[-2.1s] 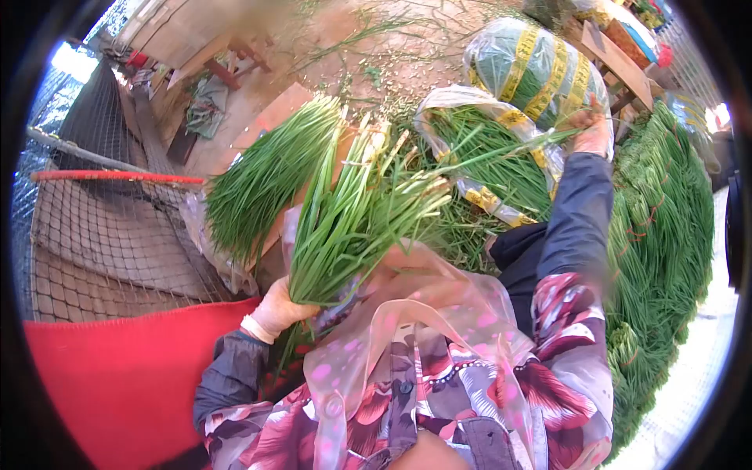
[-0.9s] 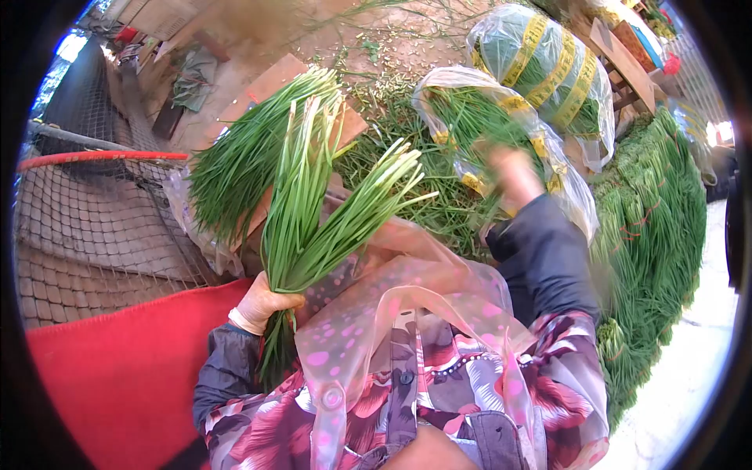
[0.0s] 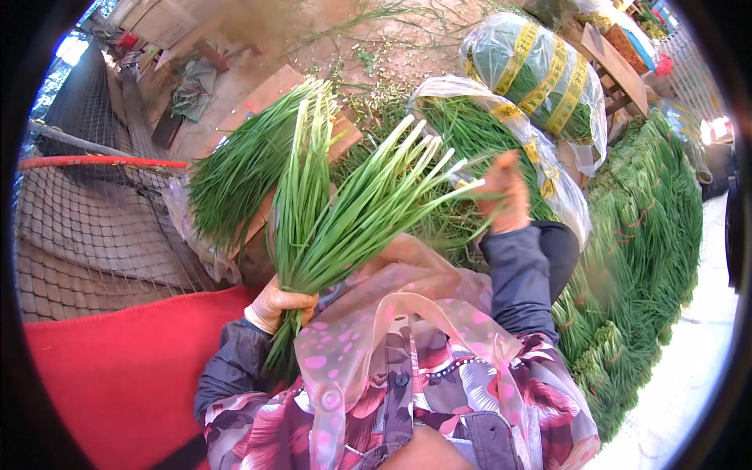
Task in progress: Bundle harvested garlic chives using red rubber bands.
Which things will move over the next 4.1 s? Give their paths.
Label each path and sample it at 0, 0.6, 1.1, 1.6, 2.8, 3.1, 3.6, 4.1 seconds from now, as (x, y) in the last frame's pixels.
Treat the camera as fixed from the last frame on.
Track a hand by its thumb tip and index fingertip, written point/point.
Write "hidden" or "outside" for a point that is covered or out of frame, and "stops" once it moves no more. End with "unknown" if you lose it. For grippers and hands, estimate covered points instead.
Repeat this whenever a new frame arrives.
left hand: (312, 301)/(323, 281) (325, 304)/(331, 281) (322, 293)/(328, 269) (301, 298)/(306, 273) (302, 300)/(297, 256) (304, 300)/(303, 254) stops
right hand: (541, 154)/(531, 157) (391, 191)/(392, 191) (403, 173)/(398, 178) (515, 120)/(510, 122) (344, 192)/(345, 193) (366, 176)/(365, 192) (381, 185)/(381, 160) (388, 169)/(375, 175)

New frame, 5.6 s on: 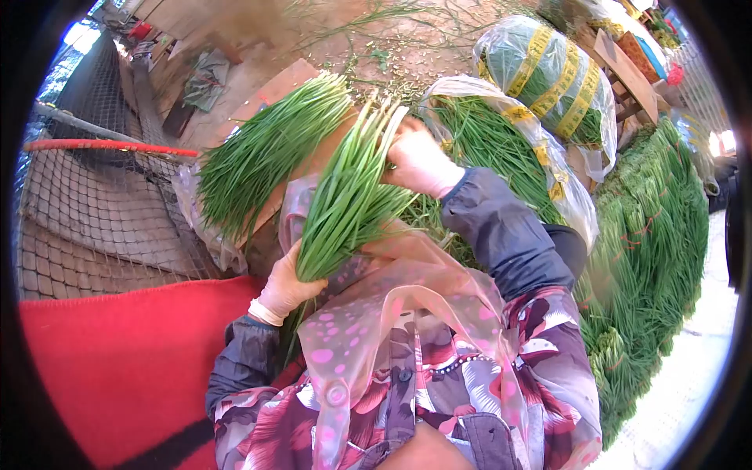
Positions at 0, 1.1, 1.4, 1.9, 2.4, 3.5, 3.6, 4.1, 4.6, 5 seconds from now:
handful of garlic chives: (348, 200) (361, 150) (413, 155) (393, 163) (366, 161) (325, 193) (326, 198) (341, 200) (328, 196) (335, 193)
left hand: (326, 281)/(320, 236) (346, 240)/(325, 185) (377, 255)/(375, 188) (409, 252)/(410, 223) (364, 248)/(359, 218) (324, 275)/(319, 237) (323, 275)/(318, 236) (328, 264)/(311, 228) (329, 269)/(320, 230) (336, 266)/(324, 230)
right hand: (377, 173)/(374, 146) (427, 173)/(364, 159) (417, 160)/(384, 145) (416, 173)/(378, 155) (398, 149)/(397, 151) (373, 206)/(375, 212) (403, 221)/(408, 222) (343, 183)/(354, 170) (413, 192)/(415, 179) (360, 190)/(358, 196)

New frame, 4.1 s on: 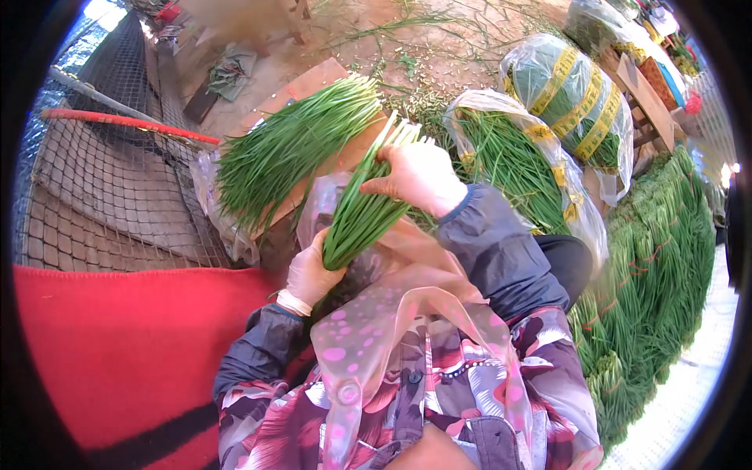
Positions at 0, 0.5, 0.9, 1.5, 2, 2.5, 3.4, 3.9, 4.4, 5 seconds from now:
handful of garlic chives: (367, 202) (352, 197) (361, 194) (360, 197) (354, 194) (381, 202) (383, 218) (385, 213) (378, 214) (379, 198)
left hand: (346, 264)/(333, 227) (347, 269)/(342, 230) (354, 267)/(346, 230) (349, 265)/(348, 233) (346, 262)/(349, 235) (370, 276)/(375, 253) (373, 289)/(376, 260) (373, 289)/(371, 262) (373, 281)/(367, 250) (378, 281)/(375, 244)
right hand: (371, 186)/(383, 173) (438, 201)/(441, 188) (386, 194)/(383, 199) (615, 185)/(600, 192) (567, 189)/(564, 174) (466, 132)/(458, 127) (522, 151)/(517, 150) (468, 135)/(465, 140) (403, 221)/(410, 219) (468, 200)/(435, 191)

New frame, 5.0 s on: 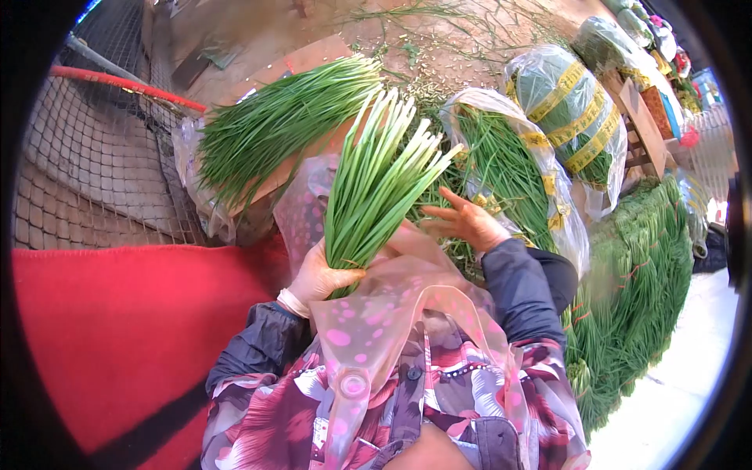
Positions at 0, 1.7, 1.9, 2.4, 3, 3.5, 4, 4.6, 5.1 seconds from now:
handful of garlic chives: (376, 190) (393, 209) (398, 211) (402, 214) (387, 212) (396, 217) (408, 220) (405, 223) (382, 204)
left hand: (368, 278)/(366, 238) (379, 281)/(370, 226) (382, 286)/(372, 233) unknown
right hand: (467, 202)/(430, 188) (499, 181)/(496, 170) (435, 186)/(447, 161) (439, 179)/(438, 181) (498, 201)/(470, 192) (454, 181)/(445, 152) (488, 196)/(470, 162) (552, 148)/(550, 134) (485, 199)/(436, 169)

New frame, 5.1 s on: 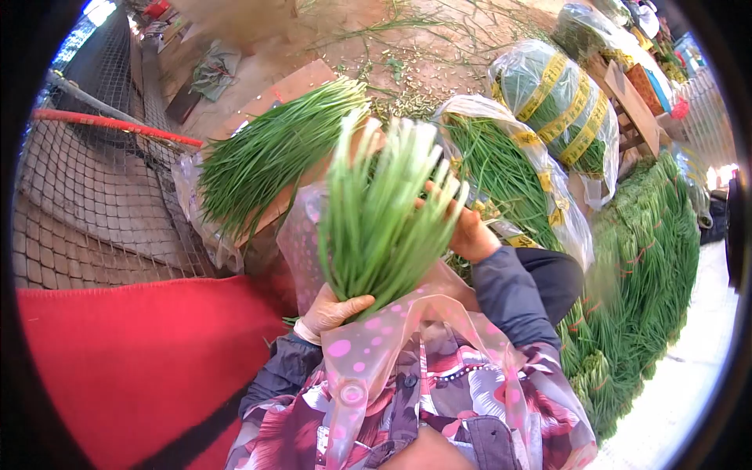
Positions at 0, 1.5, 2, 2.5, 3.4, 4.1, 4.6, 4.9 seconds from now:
handful of garlic chives: (378, 223) (585, 120) (146, 106) (285, 127) hidden hidden hidden hidden
red rubber band: hidden hidden hidden (273, 88) (273, 88) (271, 85) (312, 120) (313, 124)
left hand: (368, 295)/(372, 270) (294, 162)/(284, 126) (214, 62)/(136, 16) (312, 128)/(312, 90) (322, 149)/(302, 98) (306, 144)/(300, 98) (318, 132)/(318, 121) (312, 130)/(310, 127)
right hand: (477, 207)/(428, 183) outside outside (397, 62)/(402, 60) (335, 133)/(336, 135) (325, 147)/(325, 148) (311, 123)/(314, 129) (315, 123)/(315, 123)

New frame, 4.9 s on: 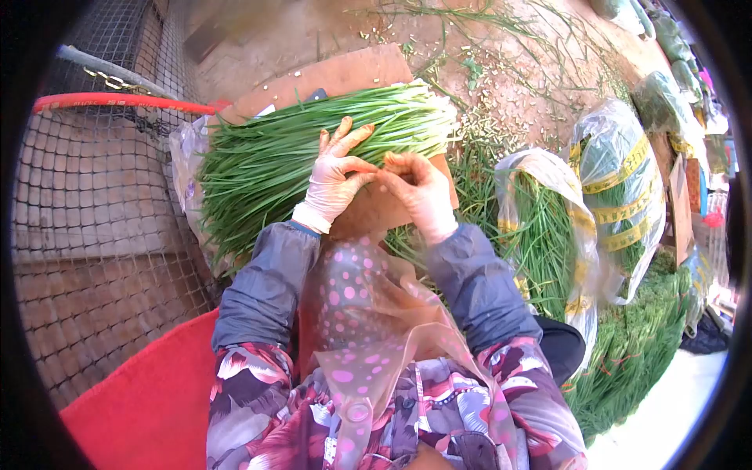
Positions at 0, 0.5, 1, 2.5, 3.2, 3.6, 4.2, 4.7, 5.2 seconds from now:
large stack of garlic chives: (311, 150) (311, 150) (348, 135) (316, 201) (327, 196) (326, 199) (308, 205) (297, 205) (323, 202)
red rubber band: (378, 173) (375, 182) (371, 163) (368, 221) (368, 221) (368, 226) (380, 246) stops
left hand: (373, 175)/(372, 172) (360, 148)/(362, 119) (345, 85)/(354, 68) (325, 144)/(318, 139) (363, 143)/(360, 141) (375, 149)/(379, 144) (357, 140)/(361, 140) (362, 143)/(360, 142) (363, 148)/(363, 145)
right hand: (381, 173)/(380, 169) (376, 186)/(376, 181) (364, 154)/(363, 146) (368, 216)/(374, 205) (369, 216)/(373, 205) (371, 220)/(371, 208) (392, 148)/(380, 137) (360, 181)/(345, 184) (479, 261)/(486, 238)

